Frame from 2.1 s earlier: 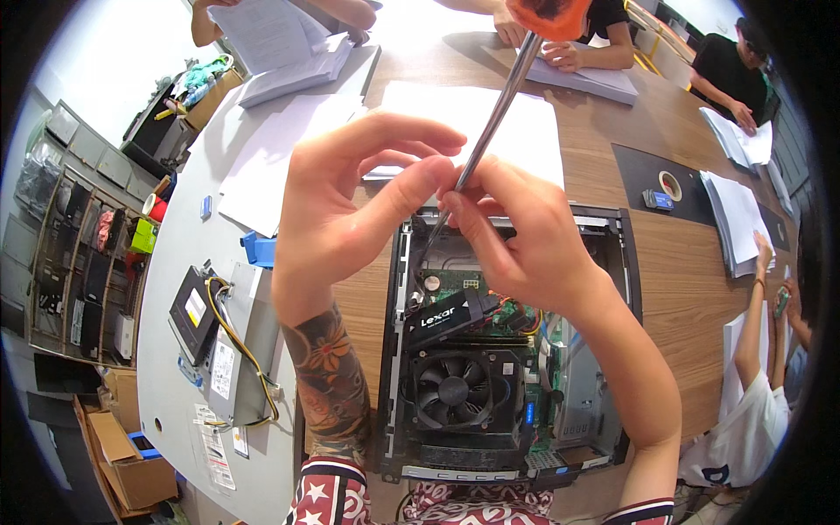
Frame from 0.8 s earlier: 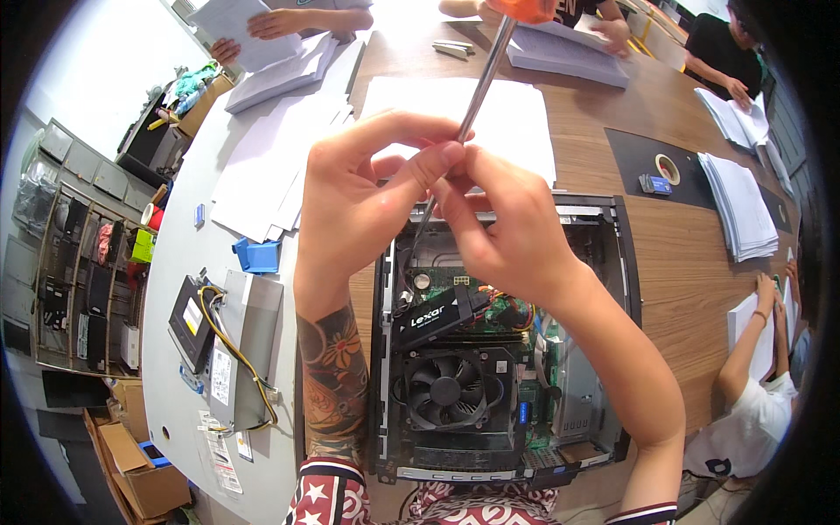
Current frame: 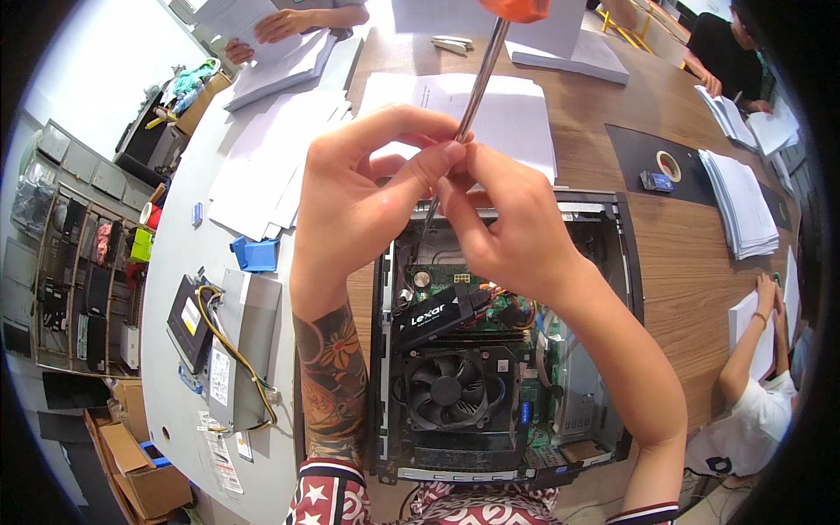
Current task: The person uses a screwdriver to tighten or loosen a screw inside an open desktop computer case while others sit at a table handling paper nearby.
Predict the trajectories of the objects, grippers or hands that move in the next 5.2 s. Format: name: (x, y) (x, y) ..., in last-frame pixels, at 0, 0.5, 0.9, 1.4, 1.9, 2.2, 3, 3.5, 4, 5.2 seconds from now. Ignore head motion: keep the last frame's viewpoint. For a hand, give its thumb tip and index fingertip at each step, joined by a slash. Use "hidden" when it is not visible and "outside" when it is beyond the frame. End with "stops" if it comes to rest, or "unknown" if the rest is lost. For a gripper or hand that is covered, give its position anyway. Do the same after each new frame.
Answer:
long screwdriver with orange and black handle: (484, 75) (470, 77) (458, 82) (426, 89) (408, 92) (450, 71) (645, 41) (643, 45) (647, 48) (632, 58)
left hand: (453, 151)/(459, 130) (444, 156)/(447, 136) (435, 167)/(438, 144) (420, 184)/(418, 165) (412, 190)/(417, 172) (395, 171)/(410, 145) (406, 229)/(410, 220) (402, 226)/(407, 215) (404, 220)/(406, 211) (292, 143)/(305, 176)
right hand: (447, 193)/(442, 180) (440, 195)/(435, 180) (432, 201)/(431, 185) (422, 218)/(417, 184) (415, 223)/(422, 205) (427, 209)/(431, 188) (553, 93)/(536, 92) (556, 89)/(538, 95) (551, 91)/(536, 99) (535, 114)/(519, 114)

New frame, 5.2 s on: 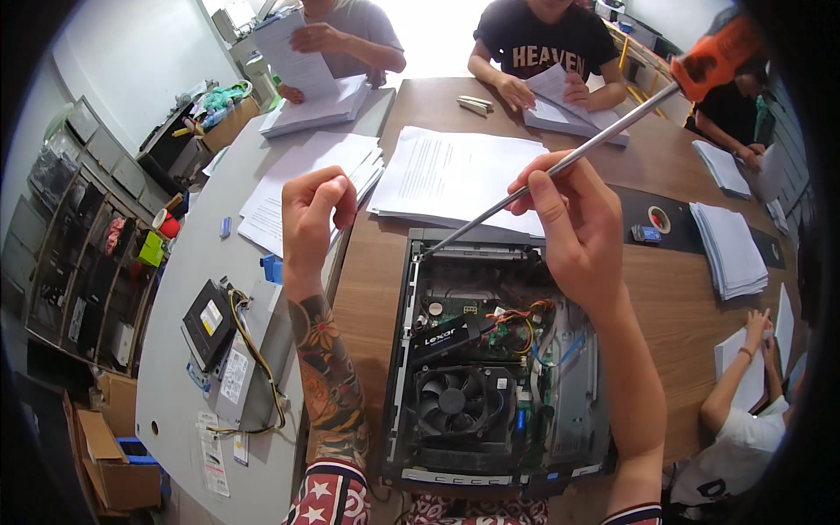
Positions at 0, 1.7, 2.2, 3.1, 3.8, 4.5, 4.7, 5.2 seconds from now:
long screwdriver with orange and black handle: (608, 134) (486, 138) (480, 135) (404, 119) (424, 128) (399, 141) (409, 161) (401, 162)
left hand: (347, 178)/(353, 207) (382, 201)/(388, 220) (385, 202)/(389, 223) (418, 185)/(434, 163) (438, 194)/(431, 179) (419, 187)/(405, 141) (419, 200)/(408, 168) (407, 205)/(415, 192)
right hand: (537, 176)/(526, 176) (449, 241)/(455, 238) (446, 239)/(452, 234) (403, 235)/(428, 226) (414, 247)/(410, 240) (410, 261)/(404, 250) (407, 268)/(410, 253) (414, 263)/(413, 245)

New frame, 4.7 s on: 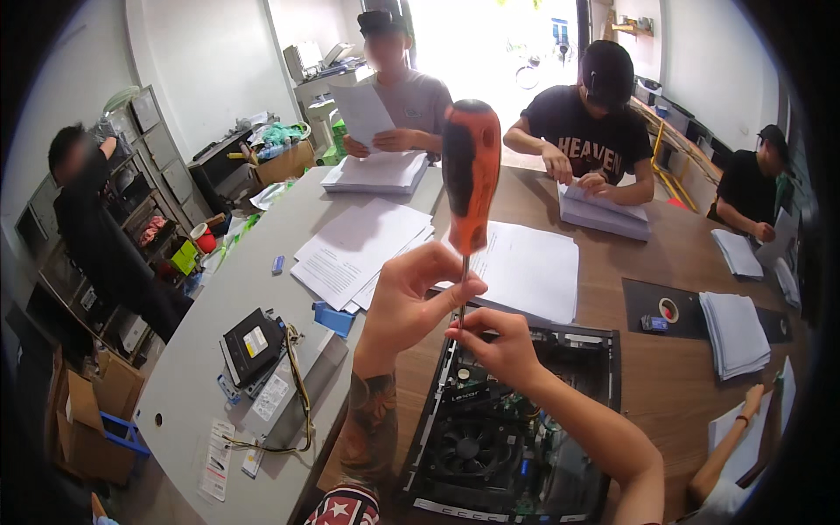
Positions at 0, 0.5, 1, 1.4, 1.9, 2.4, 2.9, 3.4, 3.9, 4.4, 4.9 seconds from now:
long screwdriver with orange and black handle: (467, 252) (461, 251) (466, 253) (466, 260) (459, 271) (471, 266) (459, 260) (451, 260) (427, 247) (434, 252) (454, 243)
left hand: (474, 286)/(469, 259) (463, 287)/(471, 279) (476, 288)/(477, 276) (468, 284)/(470, 277) (467, 294)/(460, 277) (471, 288)/(469, 273) (467, 285)/(471, 273) (467, 293)/(463, 272) (453, 277)/(454, 270) (455, 282)/(451, 259) (463, 270)/(469, 264)
right hand: (449, 336)/(452, 324) (456, 332)/(458, 318) (454, 339)/(461, 317) (452, 343)/(457, 320) (449, 347)/(456, 328) (460, 334)/(467, 303) (454, 342)/(458, 312) (448, 348)/(453, 321) (452, 341)/(452, 319) (658, 515)/(657, 512) (688, 478)/(683, 486)

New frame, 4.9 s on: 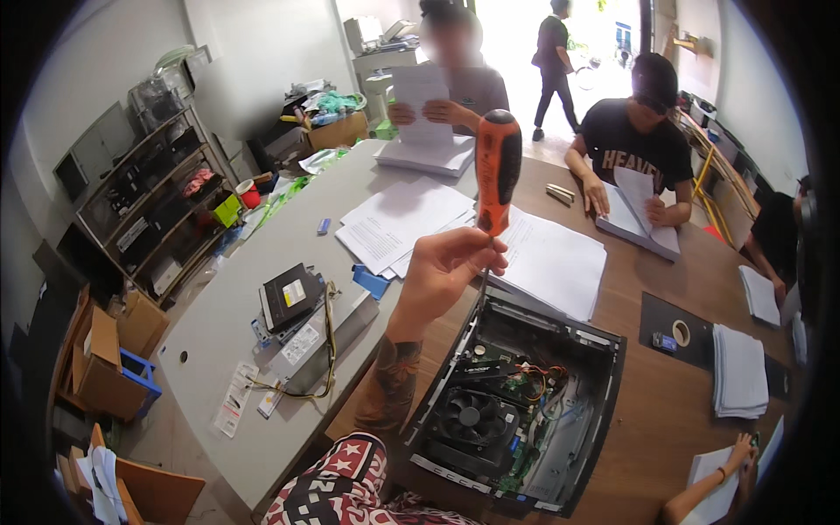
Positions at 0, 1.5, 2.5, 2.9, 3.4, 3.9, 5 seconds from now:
long screwdriver with orange and black handle: (492, 226) (481, 237) (474, 231) (491, 256) (496, 255) (513, 238) (500, 218)
left hand: (496, 250)/(502, 247) (495, 267)/(487, 253) (499, 271)/(509, 254) (492, 287)/(493, 264) (487, 286)/(501, 282) (510, 286)/(499, 258) (498, 271)/(506, 257)
right hand: (662, 508)/(656, 515) (569, 383)/(576, 373) (473, 318)/(480, 311) (472, 325)/(484, 300) (474, 325)/(480, 314) (478, 322)/(485, 316) (479, 316)/(481, 307)

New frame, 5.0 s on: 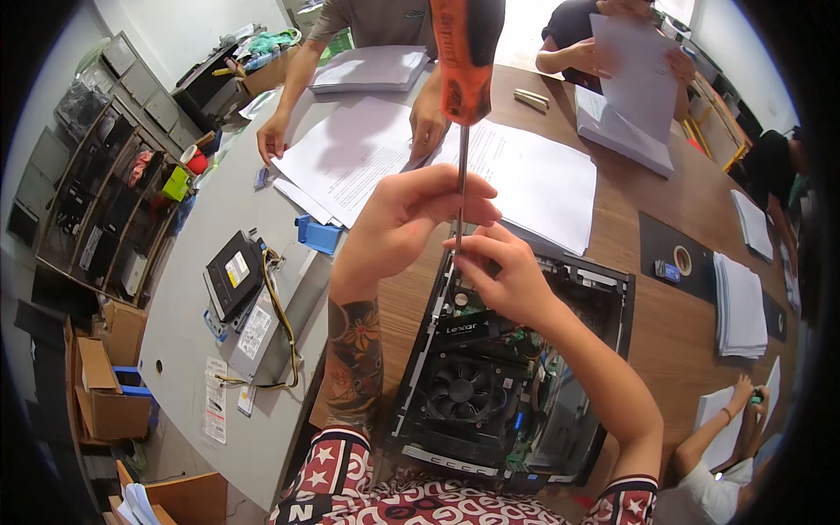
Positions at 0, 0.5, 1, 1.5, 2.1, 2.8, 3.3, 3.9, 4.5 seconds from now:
long screwdriver with orange and black handle: (465, 136) (484, 151) (474, 152) (470, 171) (453, 162) (439, 157) (451, 143) (461, 137) (460, 133)
left hand: (472, 213)/(481, 191) (484, 218)/(475, 201) (468, 213)/(487, 200) (479, 230)/(490, 206) (468, 226)/(476, 206) (467, 227)/(467, 196) (478, 217)/(454, 203) (476, 208)/(472, 188) (472, 207)/(478, 187)

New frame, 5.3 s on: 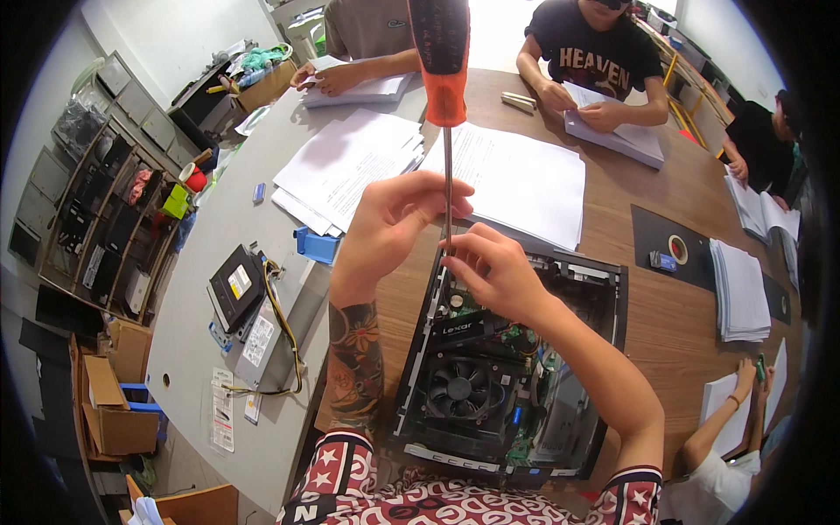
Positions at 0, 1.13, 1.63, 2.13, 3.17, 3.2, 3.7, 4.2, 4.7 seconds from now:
long screwdriver with orange and black handle: (448, 136) (452, 144) (455, 147) (457, 148) (449, 151) (449, 149) (456, 153) (456, 155) (441, 169)
left hand: (459, 207)/(461, 195) (513, 480)/(567, 473) (538, 490)/(586, 478) (484, 461)/(532, 439) (467, 208)/(469, 186) (466, 213)/(467, 192) (473, 226)/(472, 203) (459, 216)/(464, 194) (451, 223)/(456, 213)

